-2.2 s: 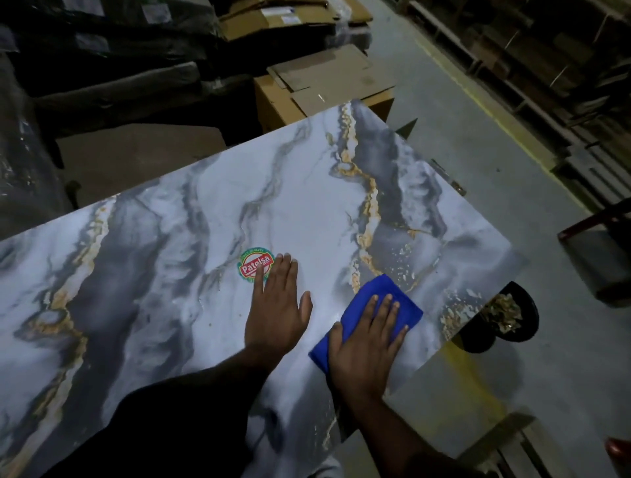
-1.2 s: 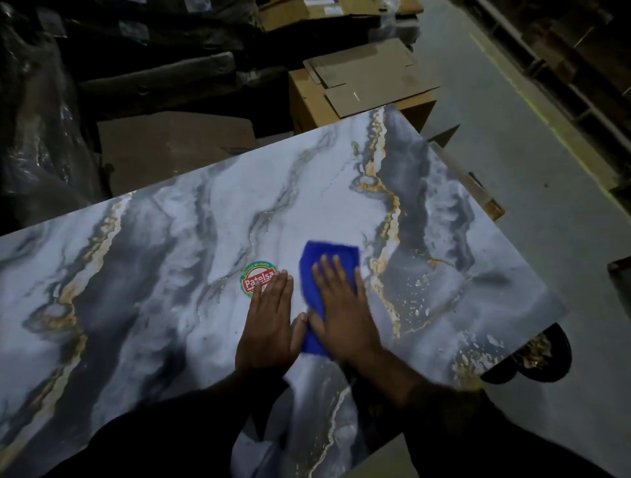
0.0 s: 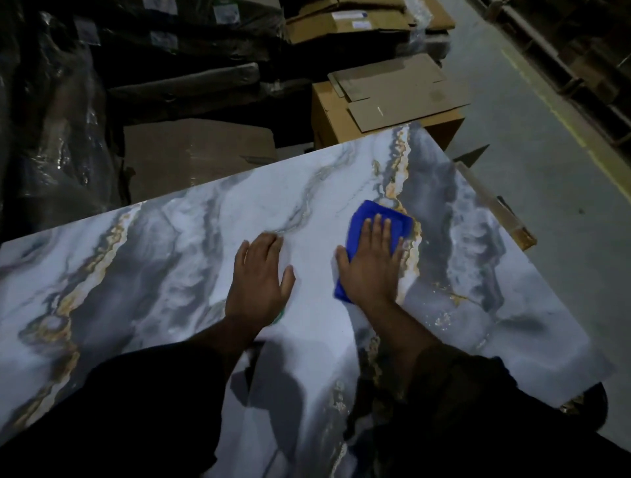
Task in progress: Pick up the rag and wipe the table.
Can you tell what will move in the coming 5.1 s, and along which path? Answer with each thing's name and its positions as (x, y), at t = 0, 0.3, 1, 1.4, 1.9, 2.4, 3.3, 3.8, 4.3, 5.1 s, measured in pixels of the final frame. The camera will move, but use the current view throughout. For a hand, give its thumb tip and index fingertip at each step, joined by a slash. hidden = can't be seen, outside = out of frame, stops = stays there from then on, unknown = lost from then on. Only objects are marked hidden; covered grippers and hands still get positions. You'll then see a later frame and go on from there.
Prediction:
blue cloth rag: (372, 248) (327, 305) (334, 280) (376, 187) (279, 212) (311, 180) (301, 251) (422, 403) (407, 402) (468, 382)
left hand: (286, 267)/(276, 241) (281, 261)/(276, 235) (282, 261)/(272, 234) (284, 263)/(273, 233) (278, 261)/(262, 231) (278, 262)/(264, 230) (277, 259)/(266, 231) (289, 270)/(279, 246) (364, 366)/(362, 333) (379, 371)/(365, 331)
right hand: (342, 247)/(370, 222) (316, 323)/(315, 279) (320, 294)/(323, 252) (351, 186)/(382, 170) (268, 218)/(267, 189) (288, 184)/(310, 158) (283, 261)/(292, 228) (394, 403)/(429, 369) (385, 403)/(414, 363) (443, 369)/(486, 355)

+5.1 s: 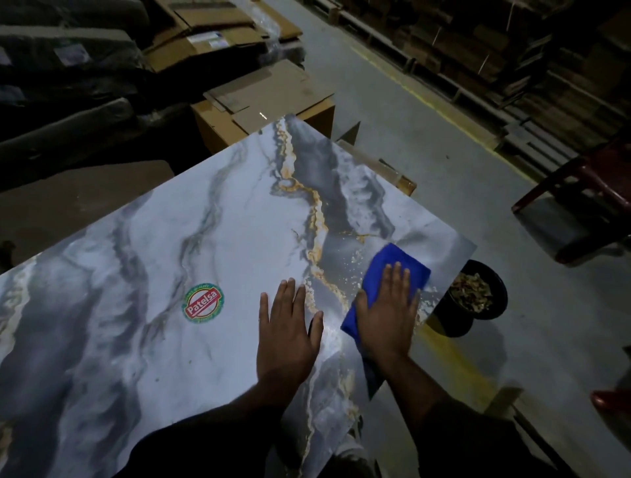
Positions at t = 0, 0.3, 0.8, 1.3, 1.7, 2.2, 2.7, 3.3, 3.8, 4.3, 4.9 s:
blue cloth rag: (386, 293) (359, 315) (369, 309) (410, 289) (376, 264) (397, 219) (437, 237) (412, 269) (402, 283) (357, 294) (340, 215)
left hand: (317, 311)/(299, 289) (318, 316)/(298, 289) (319, 299)/(299, 295) (338, 275)/(331, 247) (338, 270)/(331, 246) (342, 269)/(332, 246) (342, 269)/(332, 244) (342, 266)/(327, 241) (342, 266)/(328, 241) (333, 262)/(317, 238) (328, 267)/(312, 243)
right hand: (365, 291)/(393, 268) (333, 320)/(354, 284) (344, 312)/(368, 282) (388, 289)/(415, 269) (360, 271)/(371, 241) (375, 221)/(400, 203) (414, 236)/(440, 223) (398, 278)/(407, 247) (397, 296)/(394, 258) (351, 314)/(343, 274) (325, 224)/(328, 195)

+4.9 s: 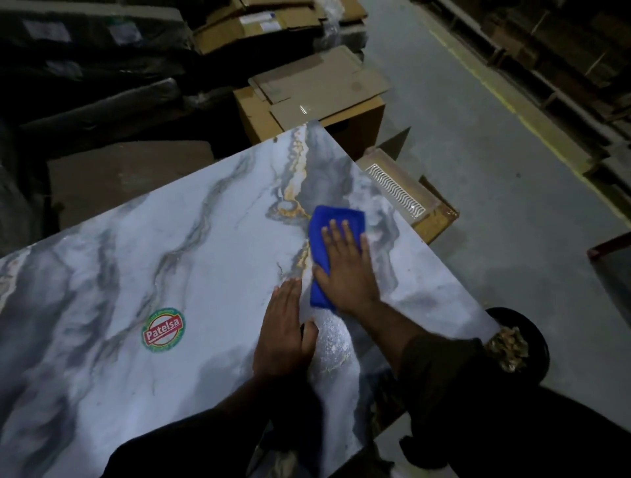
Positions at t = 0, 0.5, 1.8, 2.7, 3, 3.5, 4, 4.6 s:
blue cloth rag: (336, 256) (392, 256) (297, 201) (237, 171) (324, 180) (275, 150) (356, 222) (319, 162)
left hand: (303, 318)/(294, 284) (309, 238)/(290, 215) (277, 211)/(263, 196) (270, 216)/(265, 206) (270, 217)/(267, 212) (273, 218)/(264, 205) (279, 212)/(261, 197) (281, 213)/(264, 202)
right hand: (316, 264)/(328, 229) (369, 260)/(397, 235) (284, 210)/(285, 182) (238, 184)/(222, 161) (314, 192)/(315, 164) (262, 157)/(263, 131) (335, 233)/(357, 206) (301, 170)/(318, 146)

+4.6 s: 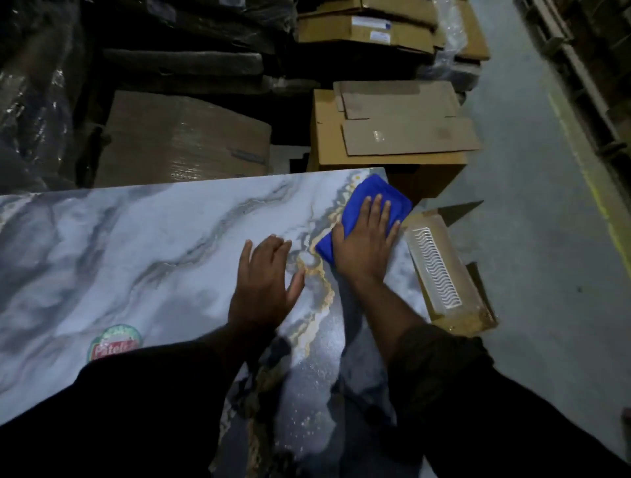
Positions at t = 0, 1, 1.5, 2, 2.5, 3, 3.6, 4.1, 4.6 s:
blue cloth rag: (365, 221) outside (322, 312) (276, 197) (237, 318) outside (217, 459) (189, 299) (162, 208)
left hand: (297, 268)/(285, 245) (291, 464)/(282, 417) (245, 320)/(221, 293) (246, 321)/(219, 292) (228, 332)/(208, 300) outside outside/(128, 474) (121, 358)/(111, 327) (123, 329)/(104, 299)
right hand: (341, 223)/(372, 201) outside/(377, 456) (286, 322)/(330, 290) (247, 210)/(272, 176) (237, 342)/(215, 301) outside/(224, 475) outside/(217, 430) (147, 312)/(197, 276) (144, 214)/(148, 183)

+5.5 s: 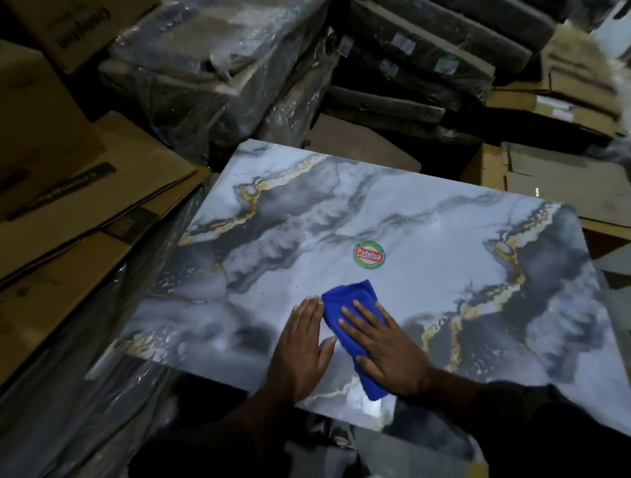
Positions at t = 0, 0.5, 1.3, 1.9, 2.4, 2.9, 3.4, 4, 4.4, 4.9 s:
blue cloth rag: (360, 335) (340, 349) (344, 214) (317, 178) (288, 268) (255, 306) (288, 225) (273, 153) (236, 187) (158, 298)
left hand: (332, 335)/(321, 305) (306, 355)/(296, 321) (311, 237)/(301, 222) (304, 237)/(298, 214) (272, 276)/(266, 250) (215, 301)/(223, 282) (240, 237)/(243, 229) (254, 209)/(248, 195) (232, 214)/(224, 199) (159, 283)/(156, 262)
right hand: (354, 353)/(342, 316) (314, 357)/(338, 325) (321, 214)/(348, 198) (307, 190)/(306, 167) (278, 288)/(276, 251) (225, 305)/(259, 282) (263, 226)/(294, 211) (256, 158)/(267, 139) (224, 199)/(225, 178) (148, 308)/(148, 270)

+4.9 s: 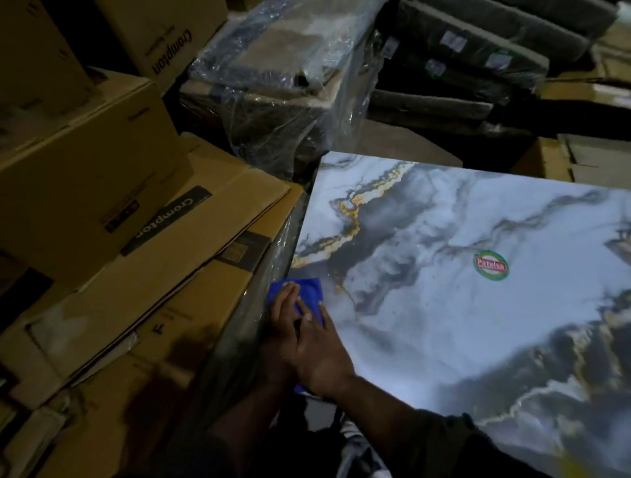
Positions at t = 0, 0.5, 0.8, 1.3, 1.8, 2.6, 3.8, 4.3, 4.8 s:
blue cloth rag: (299, 327) (450, 361) (417, 352) (533, 374) (628, 403) outside outside (595, 306) outside
left hand: (301, 312)/(292, 289) (399, 349)/(392, 319) (407, 342)/(394, 319) (417, 357)/(397, 323) (413, 352)/(397, 326) (574, 403)/(564, 367) (585, 319)/(567, 299) (572, 266)/(552, 253) (538, 241)/(518, 220)
right hand: (290, 338)/(283, 299) (429, 373)/(444, 337) (397, 367)/(403, 329) (498, 373)/(524, 351) (597, 403)/(622, 378) outside outside (586, 324)/(584, 287) outside

